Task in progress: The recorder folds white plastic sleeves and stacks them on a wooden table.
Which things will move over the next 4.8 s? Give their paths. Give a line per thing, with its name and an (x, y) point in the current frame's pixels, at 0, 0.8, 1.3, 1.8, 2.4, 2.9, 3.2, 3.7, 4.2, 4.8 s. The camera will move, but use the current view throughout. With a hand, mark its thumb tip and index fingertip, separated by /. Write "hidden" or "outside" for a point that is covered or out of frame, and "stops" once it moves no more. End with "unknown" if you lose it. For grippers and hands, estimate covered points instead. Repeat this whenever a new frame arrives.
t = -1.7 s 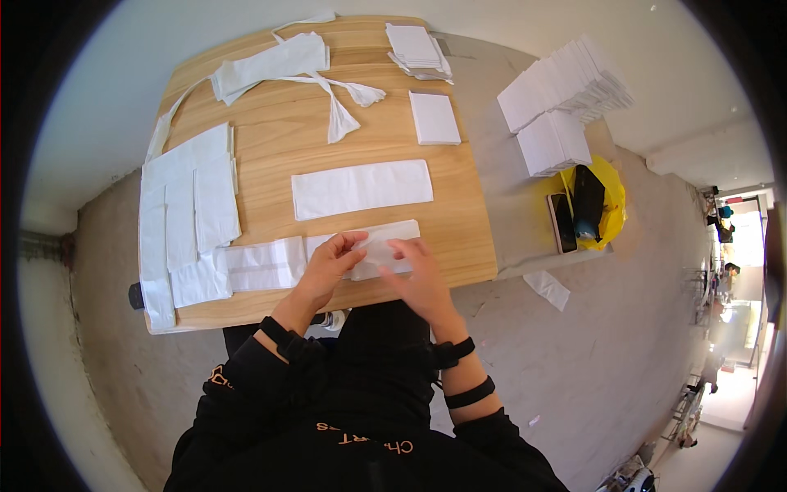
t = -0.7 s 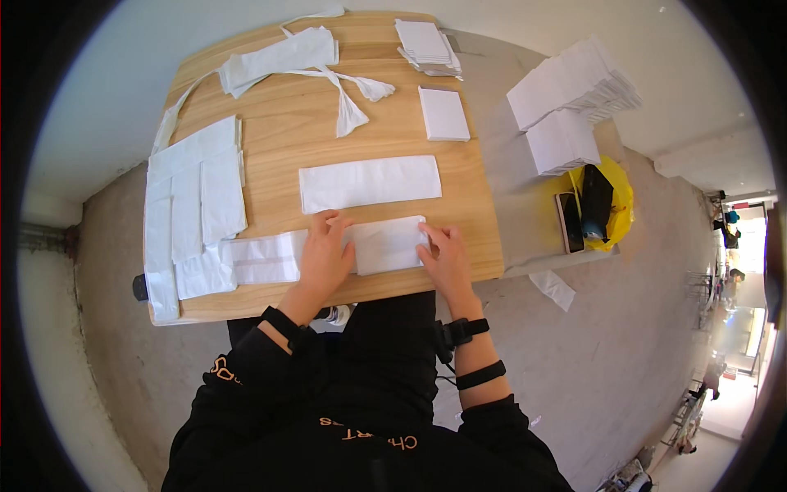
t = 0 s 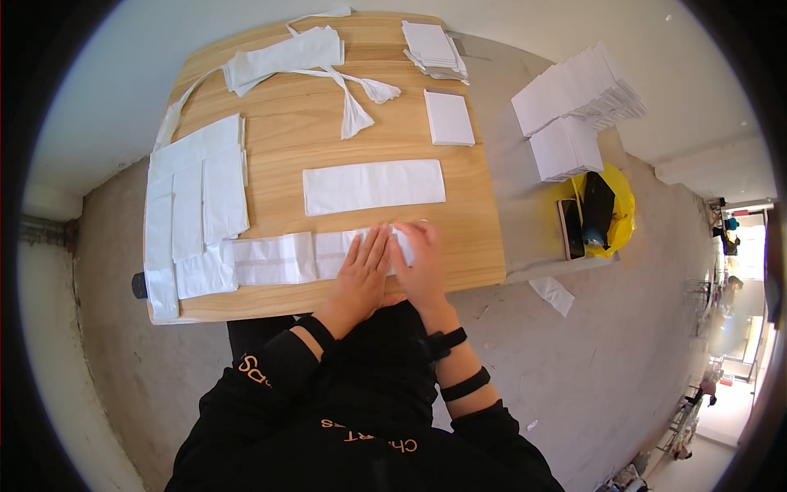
white plastic sleeve: (285, 258) (283, 261) (284, 261) (318, 256) (408, 236) (414, 247) (409, 246) (402, 247) (402, 249) (389, 248)
left hand: (405, 297)/(392, 238) (255, 258)/(243, 246) (241, 255)/(232, 246) (334, 262)/(307, 213) (339, 267)/(316, 236) (343, 273)/(343, 264) (342, 273)/(340, 265) (342, 273)/(339, 264) (333, 271)/(329, 264) (311, 267)/(308, 266)
right hand: (398, 244)/(404, 223) (386, 237)/(406, 209) (455, 273)/(471, 255) (318, 289)/(344, 239) (450, 225)/(450, 213) (475, 236)/(478, 229) (487, 237)/(490, 234) (473, 241)/(481, 228) (390, 257)/(382, 243) (372, 268)/(373, 235)

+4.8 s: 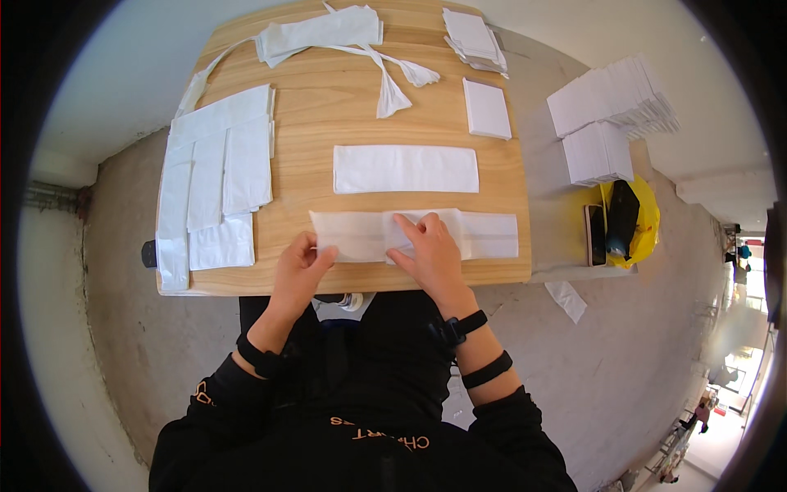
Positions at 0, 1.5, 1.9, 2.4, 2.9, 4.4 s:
white plastic sleeve: (416, 235) (437, 235) stops
white plastic sleeve: (406, 169) (406, 169) (406, 169) (406, 167) (408, 166) (379, 200)
left hand: (333, 247)/(330, 246) (416, 283)/(405, 224) (415, 284)/(410, 229) (358, 202)/(360, 184) (353, 184)/(351, 184) (311, 232)/(310, 227)
right hand: (396, 253)/(400, 220) (451, 243)/(465, 225) (460, 246)/(460, 229) (480, 192)/(479, 183) (478, 187)/(478, 184) (440, 192)/(441, 184)

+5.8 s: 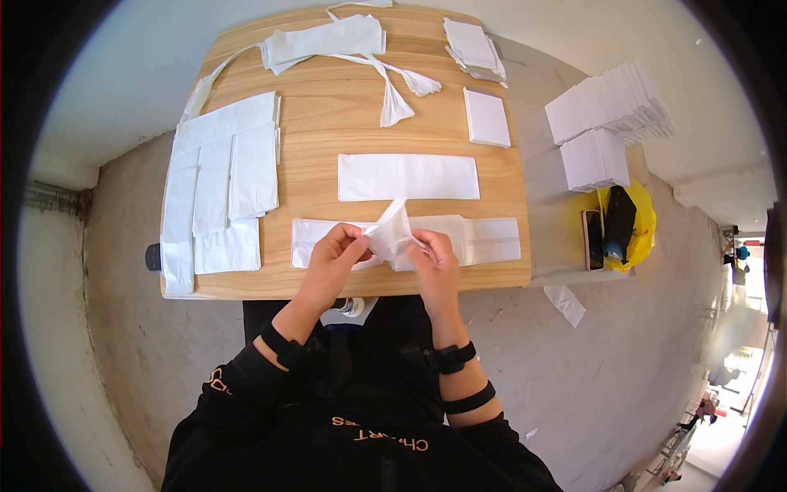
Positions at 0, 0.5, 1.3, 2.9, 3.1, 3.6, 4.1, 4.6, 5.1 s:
white plastic sleeve: (375, 239) (380, 246) (380, 246) (397, 241) (395, 241) (377, 242) (380, 238) (365, 237) (365, 237)
left hand: (360, 238)/(363, 240) (343, 244)/(344, 245) (309, 252)/(312, 253) (322, 248)/(323, 246) (320, 248)/(322, 247) (278, 264)/(260, 247) (406, 291)/(404, 234) (405, 291)/(403, 234) (410, 284)/(412, 240)
right hand: (405, 245)/(414, 229) (428, 244)/(435, 228) (439, 253)/(442, 251) (461, 249)/(469, 233) (449, 246)/(454, 229) (426, 254)/(433, 231) (437, 254)/(445, 232) (499, 250)/(522, 241) (507, 241)/(509, 238)

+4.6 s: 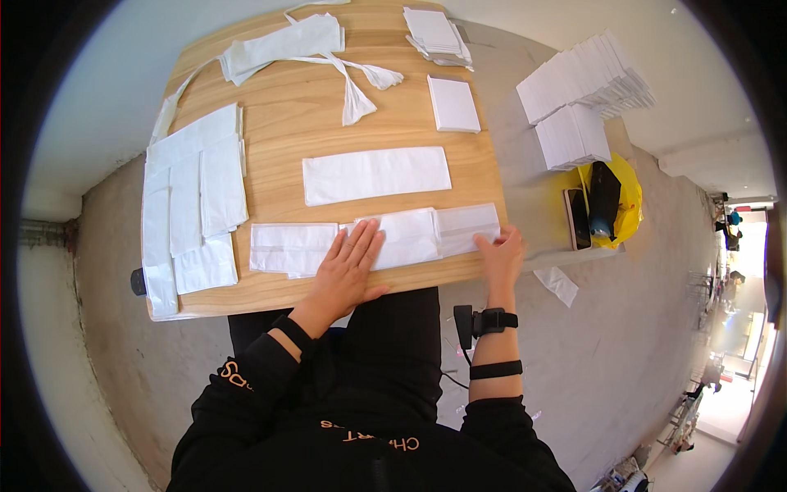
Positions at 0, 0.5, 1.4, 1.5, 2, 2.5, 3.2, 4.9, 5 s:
white plastic sleeve: (467, 229) (466, 227) (401, 238) (402, 239) (409, 236) (398, 233) (389, 239) hidden hidden
white plastic sleeve: (327, 246) (327, 246) (327, 246) (327, 246) (327, 246) (327, 246) (299, 251) (409, 237) (409, 238)
left hand: (386, 290)/(378, 232) (390, 282)/(387, 238) (375, 245)/(377, 233) (375, 246)/(377, 234) (397, 284)/(398, 233) (401, 292)/(391, 235) (267, 264)/(255, 258) (341, 269)/(341, 261) (341, 270)/(341, 262)
right hand: (480, 238)/(504, 228) (486, 230)/(488, 226) (438, 242)/(438, 224) (435, 241)/(435, 223) (436, 242)/(436, 223) (398, 241)/(402, 228) (397, 243)/(398, 230) (494, 232)/(496, 230) (493, 233)/(497, 231)

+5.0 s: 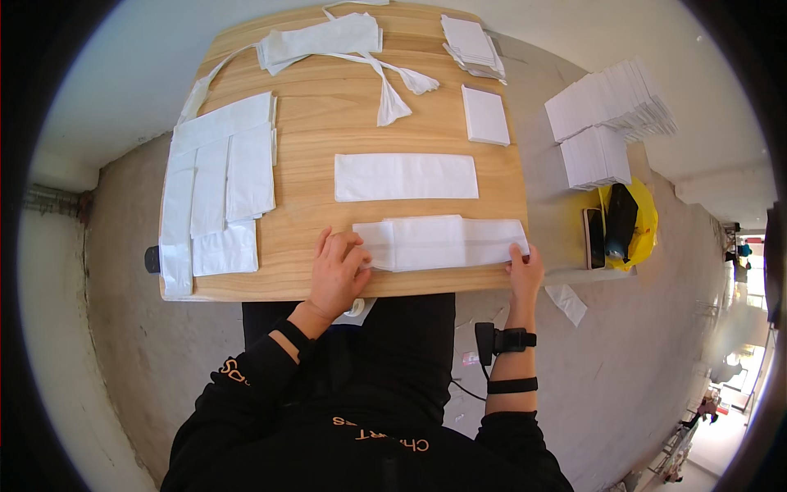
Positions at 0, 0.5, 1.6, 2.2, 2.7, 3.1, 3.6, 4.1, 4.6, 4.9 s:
white plastic sleeve: (435, 242) (429, 242) (425, 240) (435, 240) (438, 240) (487, 238) stops
white plastic sleeve: (406, 176) (406, 176) (406, 176) (406, 176) (406, 176) (406, 176) (409, 177) (408, 175) (407, 176) (378, 216)
left hand: (364, 268)/(365, 260) (363, 267)/(361, 261) (406, 260)/(399, 247) (402, 294)/(411, 251) unknown
right hand: (513, 245)/(517, 244) (453, 246)/(454, 230) (428, 239)/(437, 221) (454, 237)/(467, 220) (468, 244)/(478, 224) (484, 214)/(494, 202) (476, 190)/(479, 185) (464, 192)/(473, 175) (468, 183)/(465, 175) (437, 212)/(434, 201)

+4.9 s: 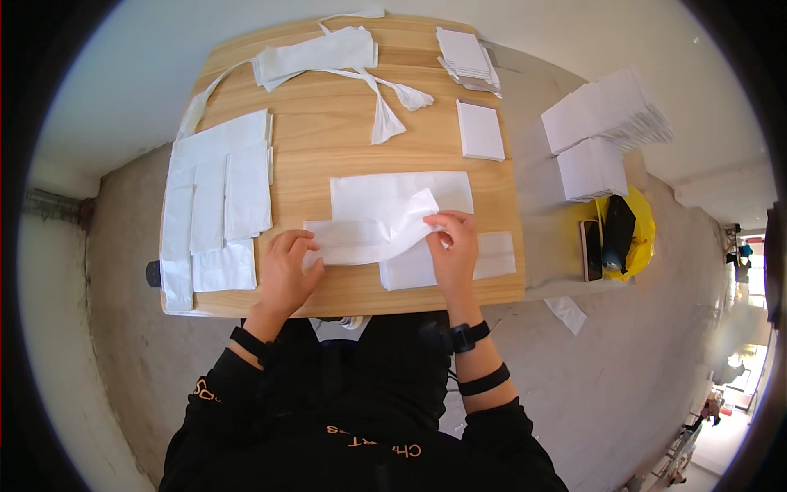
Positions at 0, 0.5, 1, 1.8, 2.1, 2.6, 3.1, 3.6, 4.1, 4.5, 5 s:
white plastic sleeve: (373, 236) (364, 240) (357, 242) (356, 243) (354, 243) (353, 244) (357, 245) (370, 254) (375, 252) (385, 259) (385, 262)
left hand: (318, 255)/(316, 247) (385, 258)/(383, 246) (388, 260)/(392, 250) (388, 265)/(385, 256) (388, 265)/(387, 256) (390, 266)/(388, 261) (388, 263)/(383, 255) (350, 244)/(350, 239) (308, 258)/(315, 252) (317, 274)/(324, 266) (318, 277)/(325, 271)
right hand: (432, 231)/(428, 220) (398, 252)/(407, 228) (393, 261)/(402, 251) (400, 265)/(401, 260) (401, 267)/(401, 259) (399, 267)/(403, 257) (415, 265)/(417, 259) (432, 263)/(433, 257) (436, 259)/(442, 253) (457, 266)/(463, 262) (458, 271)/(474, 258)

